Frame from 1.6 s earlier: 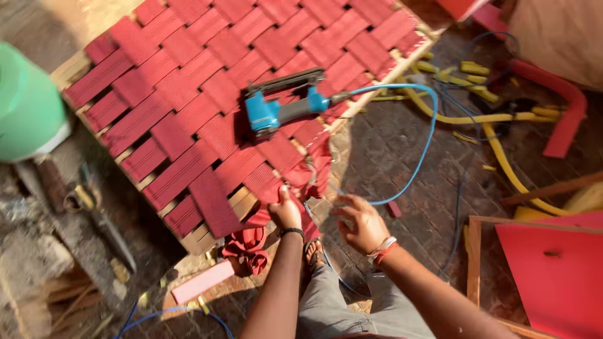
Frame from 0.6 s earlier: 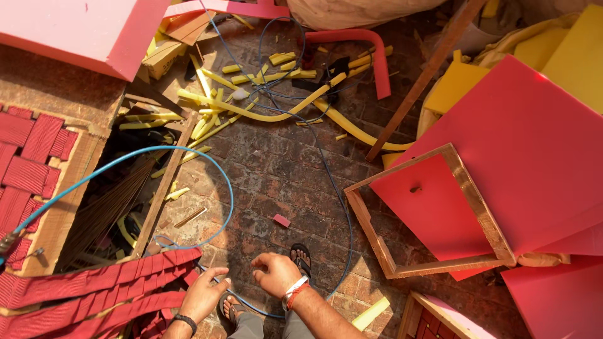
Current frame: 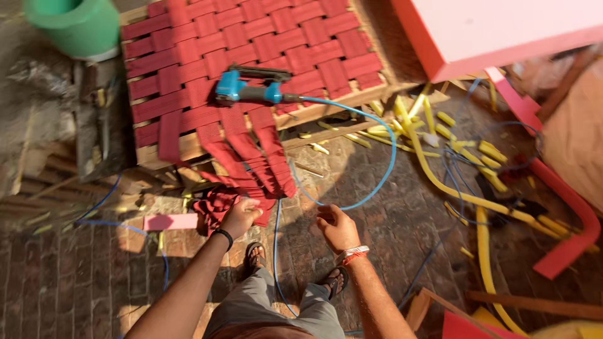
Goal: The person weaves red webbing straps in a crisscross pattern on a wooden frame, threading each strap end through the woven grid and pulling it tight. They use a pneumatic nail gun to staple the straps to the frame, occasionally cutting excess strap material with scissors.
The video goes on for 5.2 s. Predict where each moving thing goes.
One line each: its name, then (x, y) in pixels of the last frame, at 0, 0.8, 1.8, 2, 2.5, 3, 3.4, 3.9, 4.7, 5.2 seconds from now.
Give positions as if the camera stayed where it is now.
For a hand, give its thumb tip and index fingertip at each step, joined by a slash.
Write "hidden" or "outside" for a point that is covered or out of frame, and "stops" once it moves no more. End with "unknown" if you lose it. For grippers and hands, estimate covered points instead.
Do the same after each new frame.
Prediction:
red webbing strap: (171, 137) (166, 132) (190, 136) (207, 149) (198, 144) (192, 136) (207, 148) (202, 136) (190, 134) (187, 130)
left hand: (261, 211)/(258, 202) (195, 158)/(202, 162) (186, 139)/(216, 155) (190, 142)/(213, 161) (205, 146)/(222, 150) (218, 150)/(222, 165) (237, 190)/(248, 205) (236, 165)/(243, 166) (217, 139)/(228, 147) (222, 145)/(224, 153)
right hand: (319, 221)/(321, 210) (194, 151)/(209, 143) (218, 158)/(225, 173) (233, 194)/(241, 206) (226, 202)/(231, 213) (226, 160)/(209, 121) (218, 136)/(197, 117) (220, 156)/(228, 167) (231, 172)/(238, 190) (223, 156)/(209, 118)

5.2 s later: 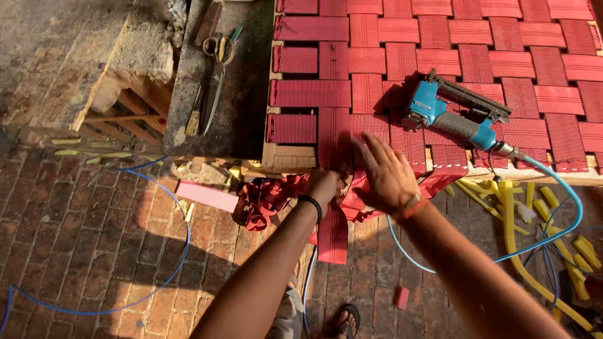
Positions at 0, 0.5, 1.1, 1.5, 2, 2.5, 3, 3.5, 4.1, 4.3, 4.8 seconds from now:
blue pneumatic nail gun: (456, 113) (456, 113) (456, 113) (455, 114) (390, 182) (377, 204) (361, 202) (374, 208) (590, 153) (588, 89) (545, 80)
red webbing strap: (334, 146) (335, 150) (332, 151) (336, 158) (341, 163) (346, 165) (351, 163) (347, 164) (331, 134) stops
left hand: (343, 167)/(344, 178) (343, 167)/(343, 190) (338, 175)/(340, 191) (345, 191)/(344, 203) (351, 197)/(348, 208) (355, 201)/(352, 214) (352, 205)/(355, 205) (358, 200)/(355, 212) (316, 160)/(314, 165) (342, 144)/(326, 123) (338, 134)/(321, 100)
right hand: (353, 190)/(358, 136) (351, 174)/(342, 113) (349, 170)/(340, 117) (425, 155)/(458, 106) (382, 204)/(395, 203) (368, 219)/(377, 227) (352, 218)/(369, 220) (362, 228)/(378, 242) (540, 193)/(532, 145) (559, 130)/(538, 92) (440, 101)/(438, 66)

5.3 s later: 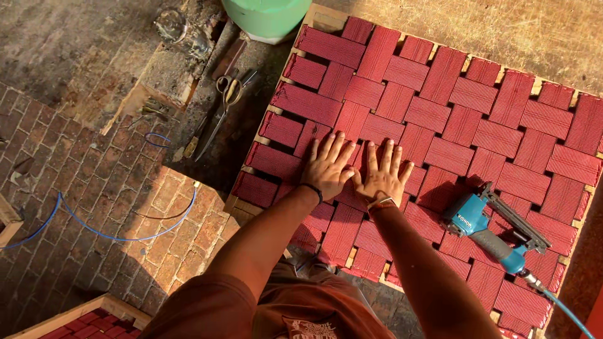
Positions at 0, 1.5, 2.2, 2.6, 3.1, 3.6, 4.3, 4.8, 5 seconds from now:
large brass-handled scissors: (221, 109) (230, 115) (307, 277) (369, 306) (388, 323) (400, 320) (398, 285) (383, 281) (388, 285)
bunch of red webbing strap tails: (290, 258) (290, 258) (290, 258) (290, 258) (290, 258) (308, 265) (322, 263) (321, 256) (322, 255)
left hand: (352, 170)/(352, 141) (235, 142)/(223, 126) (296, 243)/(305, 242) (340, 272)/(344, 266) (349, 277)/(355, 271) (360, 287)/(358, 254) (359, 265)/(359, 260) (358, 261)/(356, 255) (357, 263)/(353, 252)
right hand: (353, 168)/(373, 140) (341, 185)/(372, 168) (336, 292)/(331, 275) (392, 321)/(390, 301) (431, 301)/(420, 291) outside (415, 306)/(418, 291) (404, 304)/(420, 298) (407, 307)/(422, 304)

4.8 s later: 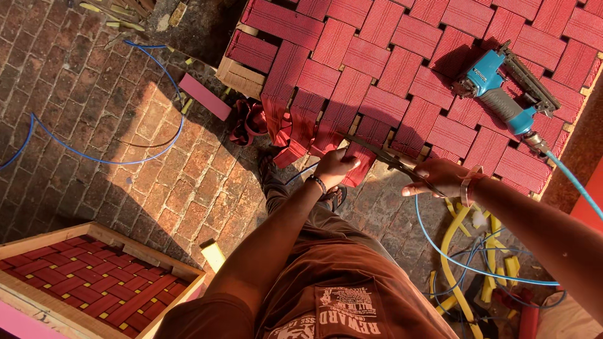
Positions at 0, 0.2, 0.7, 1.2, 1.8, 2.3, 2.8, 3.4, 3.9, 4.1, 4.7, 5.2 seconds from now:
large brass-handled scissors: (388, 160) (393, 163) (384, 158) (364, 147) (352, 140) (333, 131) (323, 125) (304, 113) (315, 120) (316, 121) (304, 111) (310, 115)
bunch of red webbing strap tails: (320, 151) (322, 150) (310, 151) (305, 153) (303, 151) (303, 153) (287, 141) (284, 133) (261, 131) (254, 115) (261, 122) (262, 120)
left hand: (359, 160)/(355, 157) (357, 162)/(353, 156) (335, 153)/(331, 151) (333, 146)/(324, 152) (332, 147)/(320, 149) (328, 151)/(317, 143) (307, 130)/(306, 133) (305, 127)/(304, 134) (273, 129)/(274, 135) (254, 96)/(256, 105) (268, 108)/(266, 111) (293, 111)/(297, 117)
right hand: (405, 191)/(421, 189) (408, 193)/(423, 194) (403, 186)/(415, 190) (386, 176)/(398, 175) (376, 172)/(394, 172) (364, 163)/(374, 160) (360, 156)/(371, 157) (341, 147)/(358, 149) (349, 150)/(362, 151) (354, 151)/(365, 150) stops

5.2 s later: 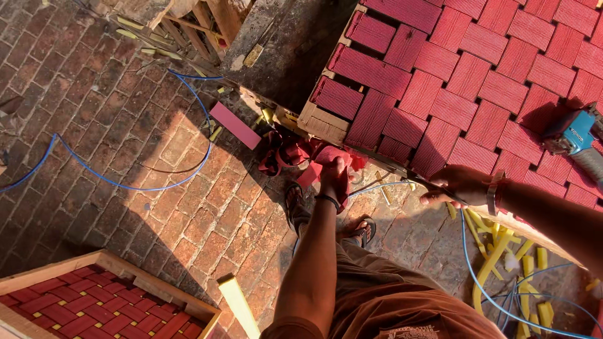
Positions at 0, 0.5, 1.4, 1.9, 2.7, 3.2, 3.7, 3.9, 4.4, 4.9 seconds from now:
blue pneumatic nail gun: (579, 143) (579, 143) (579, 143) (579, 143) (579, 143) (579, 143) (579, 143) (579, 143) (592, 160) (515, 273)
large brass-handled scissors: (407, 175) (406, 173) (403, 174) (388, 168) (300, 57) (309, 39) (294, 34) stops
bunch of red webbing strap tails: (325, 165) (331, 167) (340, 181) (329, 181) outside (299, 9) (296, 21) stops
left hand: (347, 154)/(348, 159) (348, 149)/(350, 152) (357, 185)/(349, 177) (339, 188)/(330, 187) outside outside outside (342, 50)/(340, 39) (412, 216)/(416, 205) (442, 211)/(436, 203)
right hand: (421, 199)/(433, 200) (424, 197)/(434, 202) (405, 190)/(413, 193) (389, 185)/(396, 184) (325, 86)/(332, 77) (331, 63)/(325, 54) (379, 105)/(386, 96) (464, 160)/(478, 152) (536, 192)/(592, 146) (475, 273)/(477, 273)

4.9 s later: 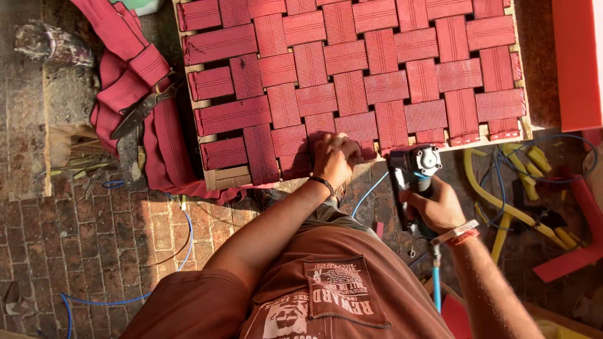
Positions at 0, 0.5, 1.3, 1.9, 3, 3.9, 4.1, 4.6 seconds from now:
blue pneumatic nail gun: (416, 186) (394, 193) (374, 193) (386, 196) (356, 197) (333, 194) (337, 198) (313, 213)
left hand: (362, 157)/(353, 154) (363, 160)/(354, 154) (319, 167)/(322, 162) (326, 182)/(323, 166) (332, 173)/(326, 165) (297, 184)/(294, 171) (300, 170)/(292, 168) (303, 179)/(298, 173)
right hand: (405, 195)/(409, 191) (386, 196)/(393, 198) (370, 199)/(374, 201) (382, 200)/(383, 198) (358, 200)/(359, 198) (333, 199)/(339, 201) (335, 202)/(342, 204) (320, 211)/(324, 205)

